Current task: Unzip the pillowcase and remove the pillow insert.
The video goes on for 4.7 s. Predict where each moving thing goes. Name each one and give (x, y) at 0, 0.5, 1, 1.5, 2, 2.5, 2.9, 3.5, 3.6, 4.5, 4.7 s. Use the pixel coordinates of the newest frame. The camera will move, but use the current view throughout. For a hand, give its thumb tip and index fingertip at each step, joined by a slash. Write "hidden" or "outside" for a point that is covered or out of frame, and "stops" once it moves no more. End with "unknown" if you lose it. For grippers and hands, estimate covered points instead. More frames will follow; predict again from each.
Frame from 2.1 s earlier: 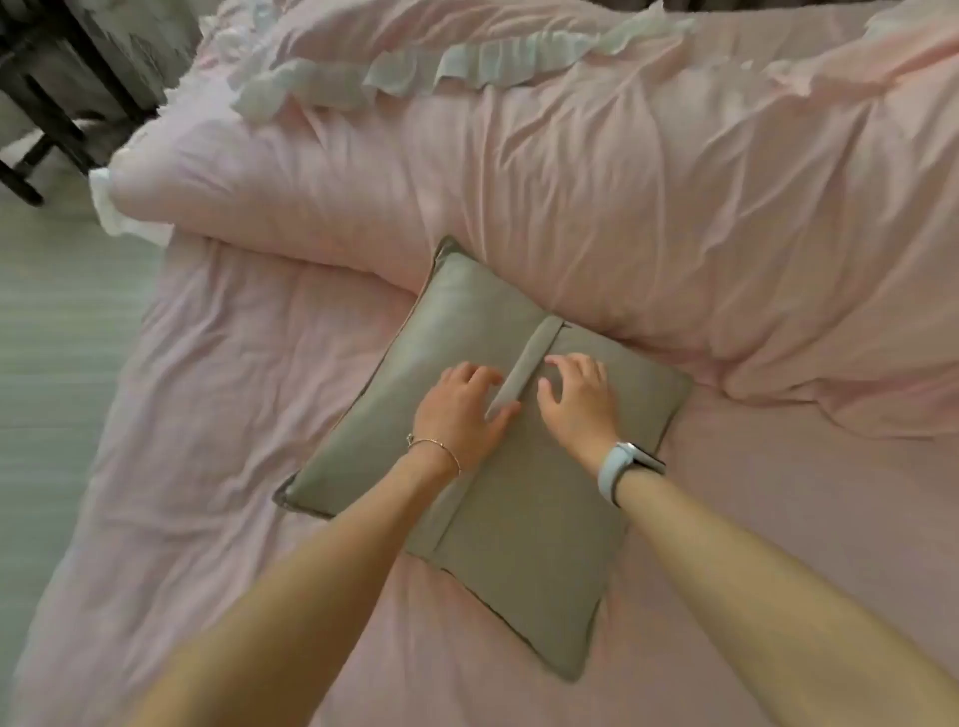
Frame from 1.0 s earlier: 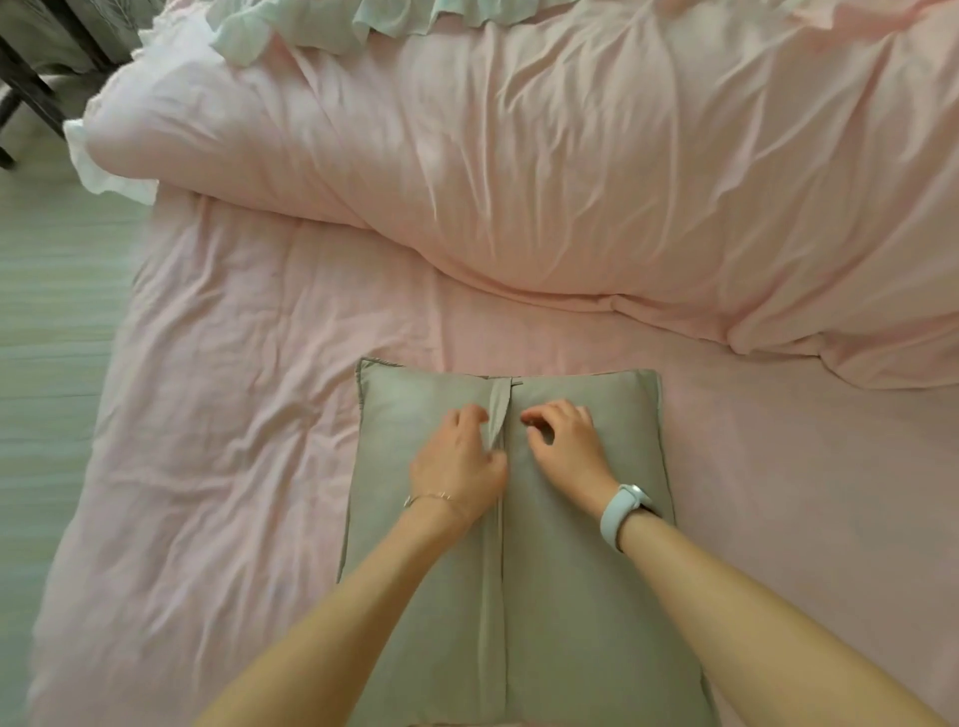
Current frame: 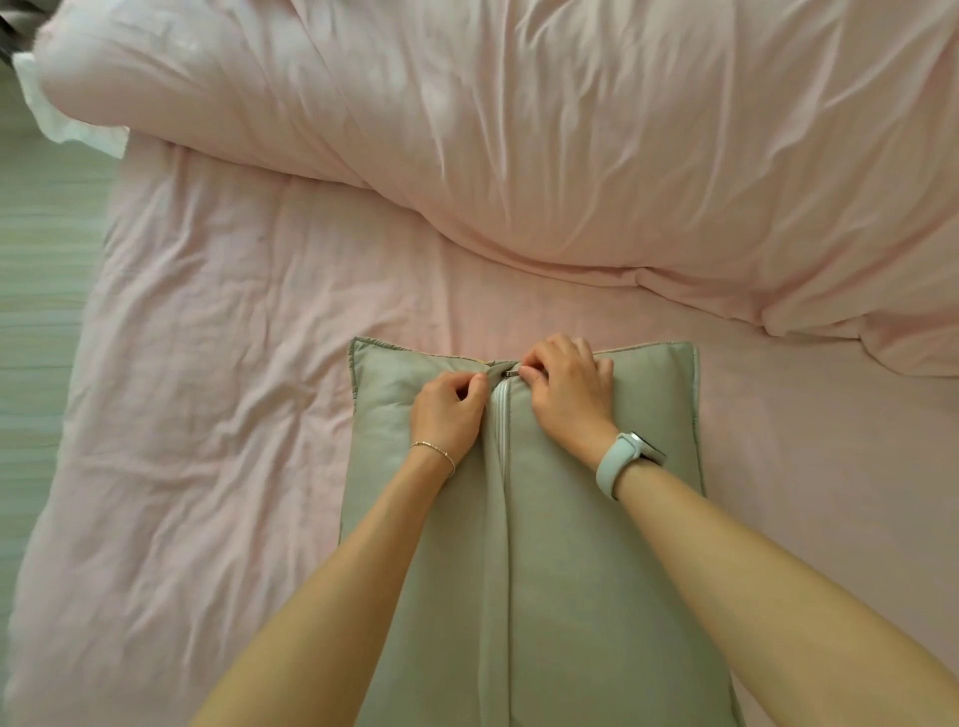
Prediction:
grey-green and orange pillowcase: (532, 540) (541, 553) (518, 474) (523, 405) (533, 365) (533, 364) (537, 353) (601, 396) (598, 393) (689, 519) (683, 518)
white pillow insert: hidden hidden (491, 387) (512, 406) (529, 423) (526, 418) (538, 408) (603, 434) (608, 431) (637, 458) (629, 457)
left hand: (479, 372)/(483, 399) (488, 380)/(487, 415) (408, 333)/(425, 354) (526, 398)/(526, 388) (513, 448)/(514, 465) (504, 464)/(506, 468) (530, 454)/(539, 447) (546, 431)/(528, 426) (530, 405)/(514, 407) (515, 446)/(521, 462) (513, 446)/(521, 461)
right hand: (523, 358)/(524, 362) (514, 367)/(521, 372) (575, 448)/(581, 466) (568, 395)/(569, 398) (659, 466)/(664, 477) (631, 445)/(623, 423) (617, 434)/(605, 436) (598, 473)/(593, 436) (549, 490)/(547, 453) (543, 495)/(558, 463) (543, 494)/(546, 480)

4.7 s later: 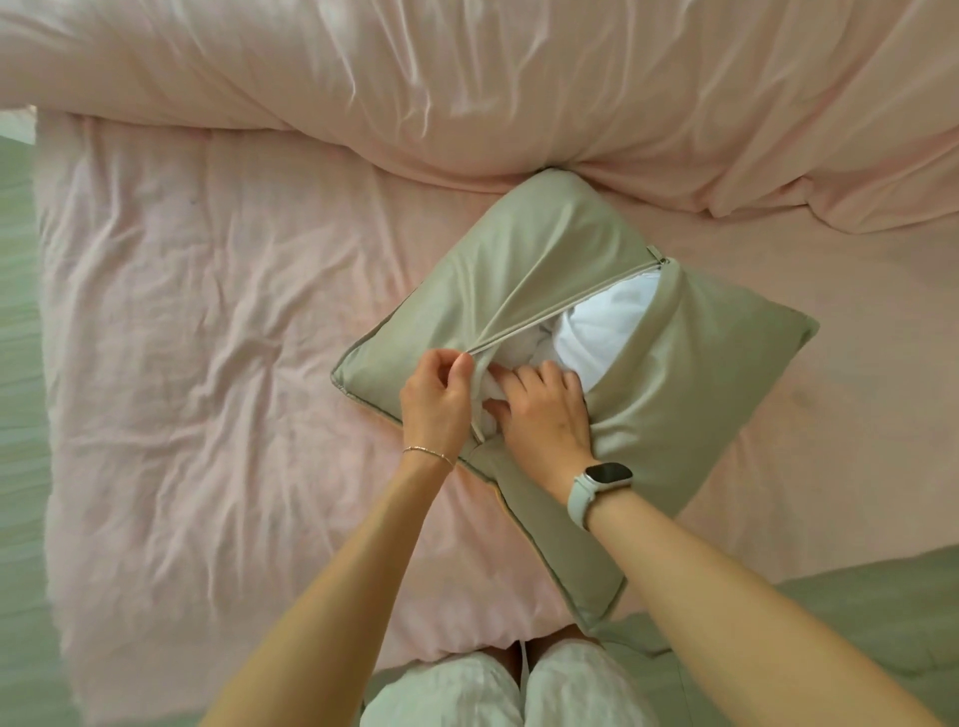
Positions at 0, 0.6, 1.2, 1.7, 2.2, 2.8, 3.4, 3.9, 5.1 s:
grey-green and orange pillowcase: (629, 393) (704, 416) (652, 456) (698, 435) (709, 503) (626, 579) (628, 603) (607, 641) (634, 597)
white pillow insert: (577, 348) (566, 378) (612, 395) (587, 375) (627, 425) (636, 434) (620, 488) (687, 533) (642, 461)
left hand: (463, 354)/(471, 366) (446, 350)/(450, 357) (482, 394)/(482, 401) (496, 344)/(491, 348) (506, 396)/(507, 402) (528, 374)/(521, 380) (558, 404)/(559, 409) (554, 464)/(561, 458) (570, 388)/(596, 376)
right hand: (499, 394)/(504, 384) (584, 432)/(592, 446) (498, 449)/(526, 432) (560, 406)/(572, 426) (570, 463)/(565, 445) (559, 439)/(581, 473) (650, 485)/(641, 480) (565, 479)/(572, 501) (629, 432)/(651, 413)

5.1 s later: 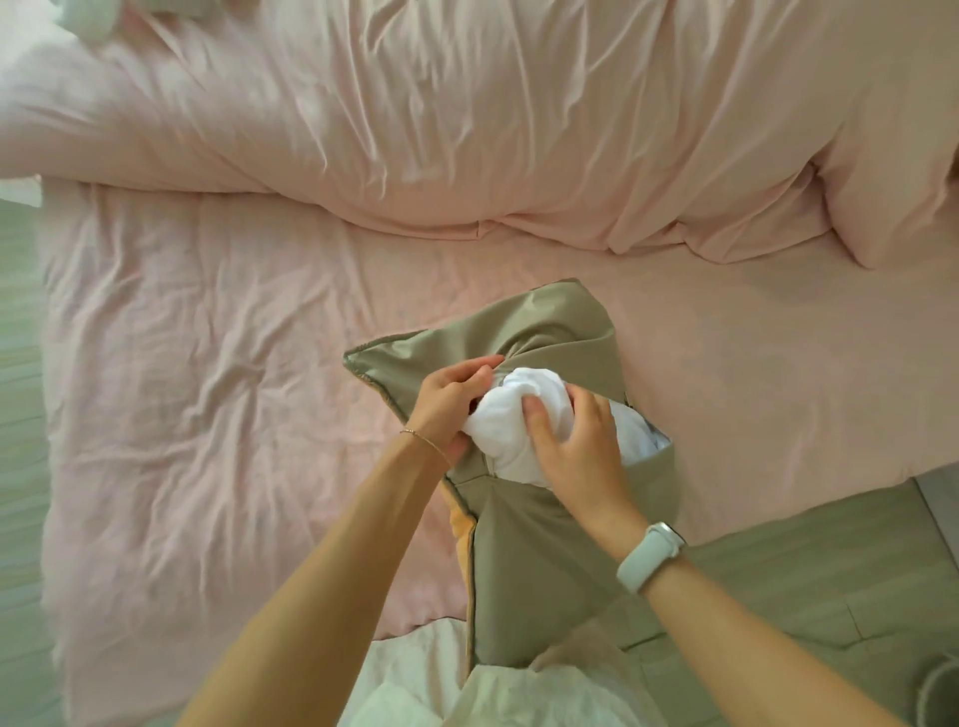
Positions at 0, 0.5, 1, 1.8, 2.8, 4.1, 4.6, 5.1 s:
grey-green and orange pillowcase: (539, 517) (411, 309) (392, 337) (388, 344) (352, 317) (428, 340) (441, 347) (430, 317)
white pillow insert: (539, 420) (489, 302) (457, 340) (453, 337) (426, 328) (499, 337) (514, 357) (519, 383)
left hand: (489, 373)/(506, 363) (432, 384)/(429, 382) (425, 377)/(414, 384) (424, 376)/(397, 379) (324, 347)/(325, 346) (399, 318)/(395, 334) (415, 317)/(413, 337) (413, 342)/(394, 314)
right hand: (525, 396)/(548, 389) (495, 366)/(492, 374) (448, 413)/(458, 392) (463, 387)/(461, 389) (456, 340)/(458, 351) (458, 349)/(477, 361) (531, 349)/(546, 361) (464, 335)/(484, 323)

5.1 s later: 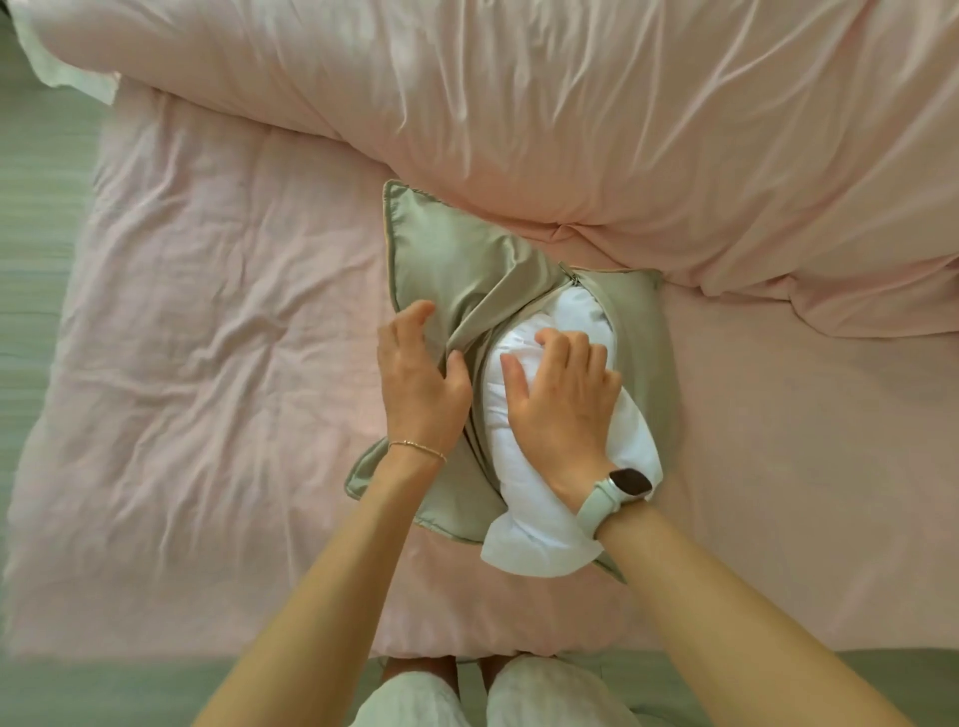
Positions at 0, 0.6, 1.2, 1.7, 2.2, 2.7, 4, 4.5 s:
grey-green and orange pillowcase: (477, 322) (491, 324) (499, 348) (525, 303) (566, 289) (546, 299) (502, 451) (453, 538)
white pillow insert: (562, 427) (547, 439) (576, 457) (570, 452) (583, 460) (571, 463) (641, 499) (561, 530)
left hand: (449, 347)/(436, 309) (452, 307)/(445, 334) (466, 303)/(457, 340) (486, 304)/(484, 293) (548, 291)/(513, 303) (510, 280)/(477, 299) (480, 335)/(495, 354) (434, 329)/(439, 352)
right hand: (512, 355)/(538, 344) (514, 365)/(528, 403) (606, 410)/(623, 449) (553, 339)/(565, 326) (585, 344)/(588, 358) (552, 370)/(594, 403) (594, 357)/(606, 391) (515, 414)/(511, 393)

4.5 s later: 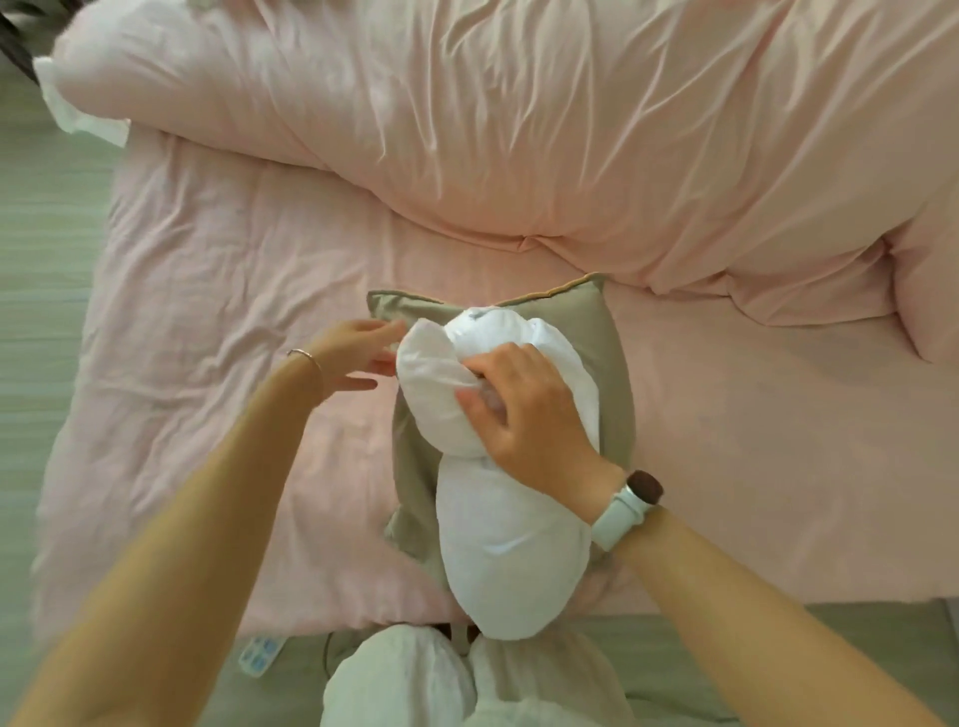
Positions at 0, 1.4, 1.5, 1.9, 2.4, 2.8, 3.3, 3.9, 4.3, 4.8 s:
grey-green and orange pillowcase: (420, 472) (291, 300) (291, 300) (335, 279) (336, 297) (357, 339) (389, 350) (390, 352) (386, 363) (373, 362)
white pillow insert: (509, 472) (451, 407) (432, 384) (440, 395) (434, 408) (485, 389) (502, 408) (501, 415) (499, 426) (512, 427)
left hand: (407, 323)/(413, 342) (374, 362)/(364, 361) (383, 353)/(376, 335) (380, 306)/(366, 283) (416, 286)/(412, 271) (355, 278)/(360, 288) (394, 304)/(395, 311) (460, 271)/(448, 251) (433, 266)/(420, 269) (412, 257)/(410, 277)
right hand: (466, 378)/(466, 365) (441, 310)/(420, 305) (464, 315)/(455, 294) (465, 307)/(504, 268) (493, 326)/(485, 333) (538, 328)/(547, 335) (451, 302)/(473, 302) (474, 312)/(483, 328) (536, 339)/(546, 367) (566, 317)/(575, 306)

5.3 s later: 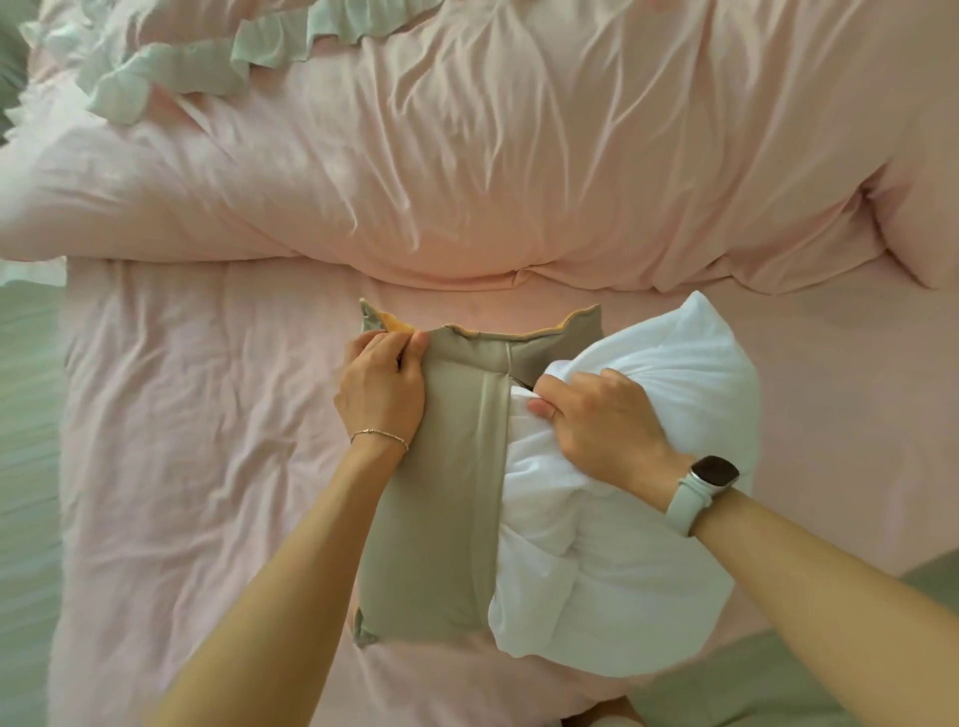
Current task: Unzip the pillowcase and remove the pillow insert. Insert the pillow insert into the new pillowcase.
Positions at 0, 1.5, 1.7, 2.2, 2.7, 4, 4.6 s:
grey-green and orange pillowcase: (442, 480) (467, 449) (473, 446) (389, 469) (283, 409) (284, 301) (284, 301)
white pillow insert: (622, 495) (632, 410) (623, 409) (611, 417) (565, 435) (605, 437) (588, 433)
left hand: (412, 329)/(418, 350) (453, 464)/(398, 444) (461, 440)/(419, 426) (259, 416)/(248, 441) outside (394, 455)/(388, 486) (573, 435)/(566, 386)
right hand: (537, 392)/(557, 407) (531, 422)/(546, 369) (559, 414)/(561, 389) (676, 316)/(680, 331) (528, 374)/(522, 351) (810, 440)/(823, 436) (629, 455)/(620, 415)

